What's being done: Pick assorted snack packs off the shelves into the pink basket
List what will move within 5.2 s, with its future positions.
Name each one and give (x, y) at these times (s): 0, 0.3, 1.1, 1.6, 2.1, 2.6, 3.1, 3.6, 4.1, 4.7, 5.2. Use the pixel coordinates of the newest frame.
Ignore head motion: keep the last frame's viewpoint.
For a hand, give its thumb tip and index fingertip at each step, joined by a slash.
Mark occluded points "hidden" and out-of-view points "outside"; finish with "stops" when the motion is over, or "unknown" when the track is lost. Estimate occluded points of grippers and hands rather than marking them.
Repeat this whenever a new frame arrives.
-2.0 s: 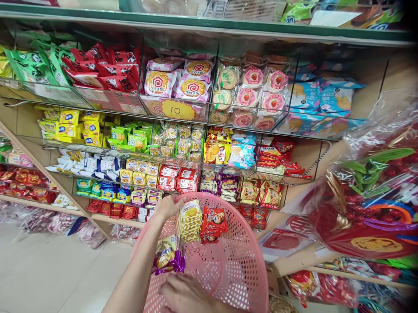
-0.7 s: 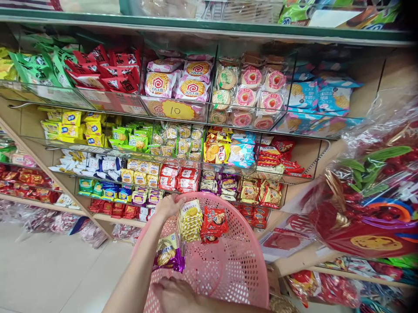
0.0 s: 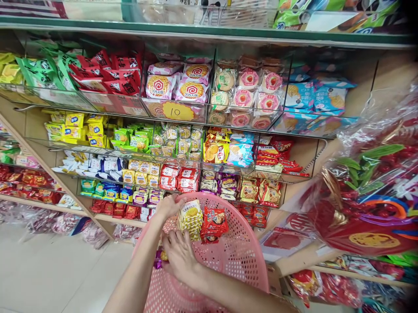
pink plastic basket: (204, 263) (204, 264) (205, 263) (206, 262) (205, 260) (204, 256) (204, 251) (204, 251) (205, 252) (204, 255) (203, 255)
purple and cream snack pack: (163, 252) (163, 253) (164, 249) (164, 249) (164, 247) (173, 238) (173, 238) (174, 238) (175, 236) (169, 239) hidden
purple and cream snack pack: hidden hidden hidden hidden hidden hidden hidden (229, 189) (225, 204) (188, 238) (180, 237)
right hand: (161, 263)/(162, 233) (162, 257)/(165, 226) (160, 249)/(164, 227) (161, 259)/(160, 235) (158, 261)/(161, 232) (218, 208)/(215, 197) (232, 184)/(224, 175) (235, 189)/(229, 185) (230, 202)/(233, 194) (193, 240)/(193, 232) (185, 231)/(189, 232)

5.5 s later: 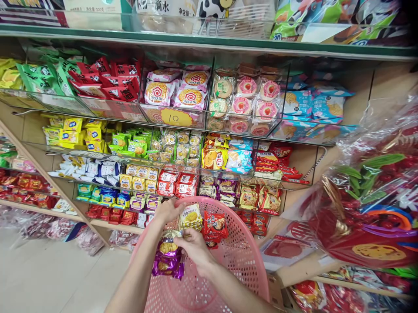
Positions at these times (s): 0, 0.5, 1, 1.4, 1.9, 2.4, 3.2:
right hand: (174, 240)/(179, 238) (174, 241)/(179, 240) (174, 239)/(178, 233) (172, 240)/(177, 232) (185, 225)/(185, 225) (231, 189)/(224, 180) (232, 201)/(230, 193)

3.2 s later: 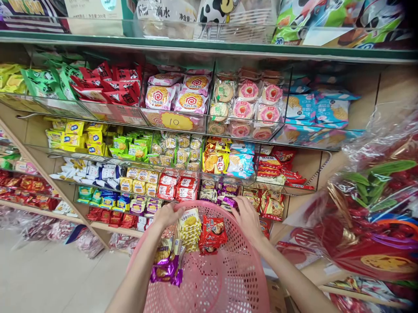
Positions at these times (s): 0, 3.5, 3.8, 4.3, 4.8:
purple and cream snack pack: (229, 203) (157, 252) (161, 242) (162, 236) (162, 234)
left hand: (185, 207)/(176, 210) (181, 200)/(180, 201) stops
right hand: (234, 206)/(231, 198) (154, 271)/(160, 236) (160, 257)/(163, 231) (161, 253)/(166, 228) (160, 257)/(168, 225)

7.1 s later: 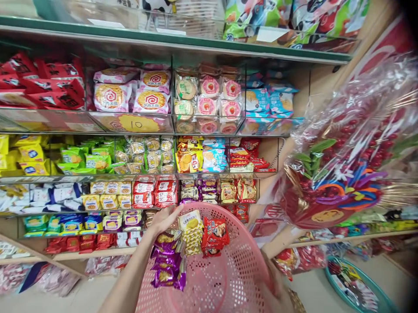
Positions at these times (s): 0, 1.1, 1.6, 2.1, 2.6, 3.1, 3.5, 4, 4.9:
pink plastic basket: (204, 271) (228, 253) (227, 255) (217, 256) (220, 257) (218, 260) (219, 261) (218, 264) (216, 265)
purple and cream snack pack: (167, 238) (186, 231) (188, 236) (182, 236) (181, 232) (183, 233) (183, 232) (183, 232) hidden
left hand: (180, 208)/(177, 216) (196, 203)/(191, 212) (196, 206)/(190, 216) (191, 206)/(184, 215) (191, 205)/(183, 212) stops
right hand: (260, 274)/(264, 258) (277, 254)/(270, 247) unknown

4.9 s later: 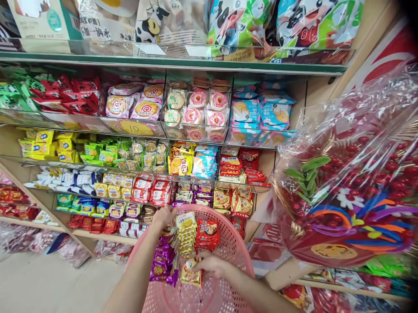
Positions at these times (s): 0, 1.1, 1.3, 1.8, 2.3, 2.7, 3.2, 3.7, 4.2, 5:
pink plastic basket: (192, 272) (192, 273) (193, 273) (194, 270) (193, 265) (193, 263) (192, 262) (193, 264) (193, 265) (193, 273)
gold and red snack pack: hidden hidden hidden hidden (243, 199) (243, 199) (243, 200) (244, 199) (243, 200) (196, 271)

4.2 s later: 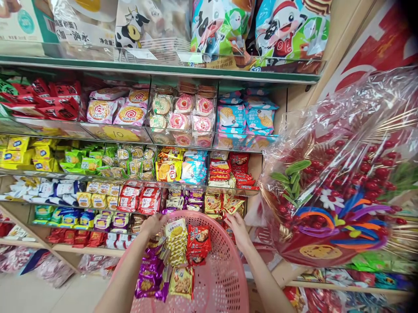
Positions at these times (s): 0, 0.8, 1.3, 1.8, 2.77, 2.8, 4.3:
gold and red snack pack: (233, 205) (185, 284) (181, 283) (182, 280) stops
right hand: (228, 215)/(231, 220) (196, 278)/(199, 279) (192, 271)/(191, 273) (193, 268)/(192, 270) (228, 217)/(224, 211) (231, 214)/(226, 206) (239, 209)/(235, 205)

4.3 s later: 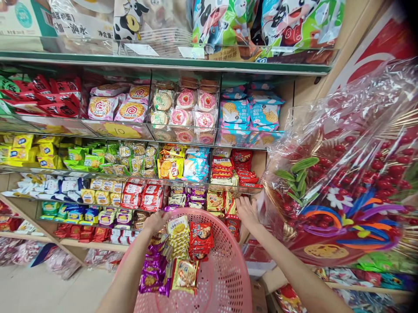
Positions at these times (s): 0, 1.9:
gold and red snack pack: (235, 203) (185, 276)
right hand: (241, 207)/(237, 202) (182, 289)/(183, 268)

